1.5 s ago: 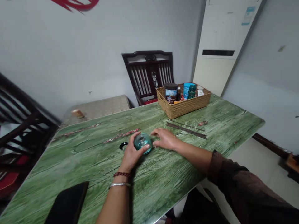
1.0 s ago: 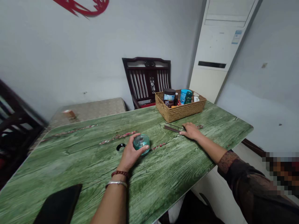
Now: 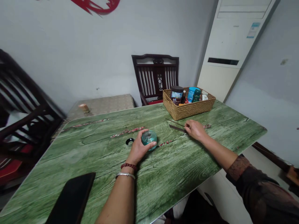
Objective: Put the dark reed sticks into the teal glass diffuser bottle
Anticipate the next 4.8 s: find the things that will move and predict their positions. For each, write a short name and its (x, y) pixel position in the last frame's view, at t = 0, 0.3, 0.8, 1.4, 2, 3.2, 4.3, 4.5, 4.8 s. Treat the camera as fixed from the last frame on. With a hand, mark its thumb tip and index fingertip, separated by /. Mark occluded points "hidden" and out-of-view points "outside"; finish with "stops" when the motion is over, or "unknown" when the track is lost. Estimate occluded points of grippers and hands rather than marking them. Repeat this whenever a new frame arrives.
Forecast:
dark reed stick: (180, 124) (172, 104) (151, 115) (133, 124) stops
dark reed stick: hidden hidden hidden hidden hidden (186, 130) (145, 119) (138, 118) (138, 118)
left hand: (155, 142)/(148, 131) (156, 144)/(149, 131) (156, 146)/(149, 133) (156, 149)/(148, 135) (156, 149)/(148, 135) (156, 147)/(149, 134) (156, 144)/(149, 131) stops
right hand: (186, 127)/(185, 128) (170, 111)/(171, 112) (151, 120)/(151, 121) (177, 134)/(177, 135) unknown

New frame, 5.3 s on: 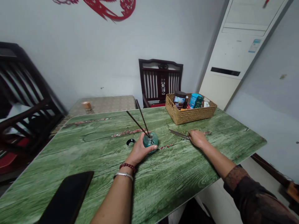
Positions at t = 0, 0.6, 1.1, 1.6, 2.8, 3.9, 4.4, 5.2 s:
dark reed stick: (187, 136) (175, 102) (152, 120) (143, 118) stops
dark reed stick: hidden hidden hidden (190, 136) (158, 110) (160, 120) stops
dark reed stick: hidden hidden hidden hidden hidden (189, 138) (188, 141) (189, 116)
right hand: (191, 136)/(189, 136) (165, 115)/(167, 114) (151, 126)/(151, 125) (194, 131)/(192, 131) (155, 117)/(157, 116) (194, 139)/(193, 139) (193, 143)/(192, 143) (187, 126)/(187, 125)

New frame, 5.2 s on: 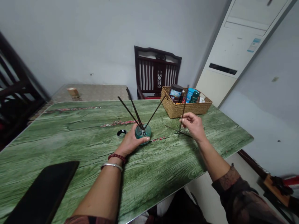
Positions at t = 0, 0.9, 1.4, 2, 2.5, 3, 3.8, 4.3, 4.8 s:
teal glass diffuser bottle: (143, 133) (144, 133) (145, 138) (143, 135) (143, 135) (142, 135) (147, 134) (145, 122) (144, 112)
dark reed stick: (184, 109) (147, 111) (147, 121) (147, 121) hidden hidden hidden hidden hidden
dark reed stick: (181, 133) (181, 133) (184, 120) (186, 108) (166, 98) (156, 105) hidden hidden hidden
bunch of dark reed sticks: hidden hidden hidden hidden hidden hidden (136, 109) (137, 99) (138, 92)
left hand: (149, 138)/(144, 125) (149, 138)/(144, 126) (152, 145)/(145, 129) (150, 141)/(144, 127) (148, 139)/(143, 126) (148, 139)/(143, 126) (149, 136)/(143, 124) unknown
right hand: (181, 120)/(181, 119) (145, 121)/(145, 120) unknown

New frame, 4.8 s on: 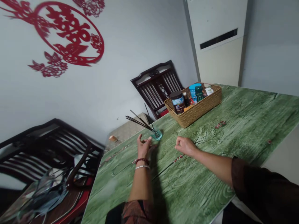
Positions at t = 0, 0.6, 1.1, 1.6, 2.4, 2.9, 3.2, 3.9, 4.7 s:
teal glass diffuser bottle: (157, 136) (157, 136) (157, 136) (156, 136) (166, 167) (167, 164) (167, 163) (167, 163) (163, 161)
silver ring cap: (146, 167) (146, 167) (146, 167) (146, 167) (146, 167) (146, 167) (146, 167) (146, 167) (141, 161)
bunch of dark reed sticks: (143, 123) (143, 123) (143, 123) (143, 123) (148, 144) (157, 137) (168, 126) (201, 132) (208, 135)
left hand: (153, 136)/(143, 133) (139, 161)/(126, 148) (151, 161)/(140, 149) (157, 135)/(144, 131) (172, 166)/(164, 152) (175, 168)/(163, 151) (174, 168)/(164, 152) (174, 168)/(165, 153) (146, 161)/(143, 156)
right hand: (176, 147)/(178, 146) (163, 133)/(157, 117) (176, 139)/(172, 130) (171, 137)/(171, 131) (154, 169)/(151, 152) (148, 148)/(153, 156) (165, 137)/(172, 137) (205, 134)/(206, 129) (164, 173)/(162, 153)

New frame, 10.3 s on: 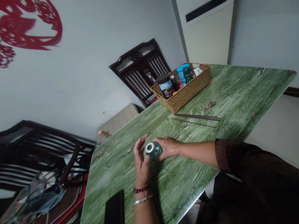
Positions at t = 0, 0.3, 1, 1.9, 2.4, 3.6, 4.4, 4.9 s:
teal glass diffuser bottle: (155, 151) (154, 151) (155, 150) (151, 141) (151, 144) (154, 143) (153, 141) (153, 141)
silver ring cap: (149, 148) (150, 148) (150, 147) (146, 141) (146, 139) (151, 138) (146, 139) (147, 139)
left hand: (150, 152)/(142, 140) (153, 152)/(144, 139) (154, 151)/(145, 139) (152, 142)/(147, 136) (128, 170)/(136, 173) (139, 144)/(135, 140) (151, 141)/(147, 132) (152, 140)/(146, 133)
right hand: (156, 162)/(152, 144) (157, 161)/(152, 144) (156, 161)/(152, 143) (153, 152)/(150, 137) (167, 113)/(177, 119) (157, 146)/(157, 130) (155, 149)/(151, 134) (154, 149)/(150, 135)

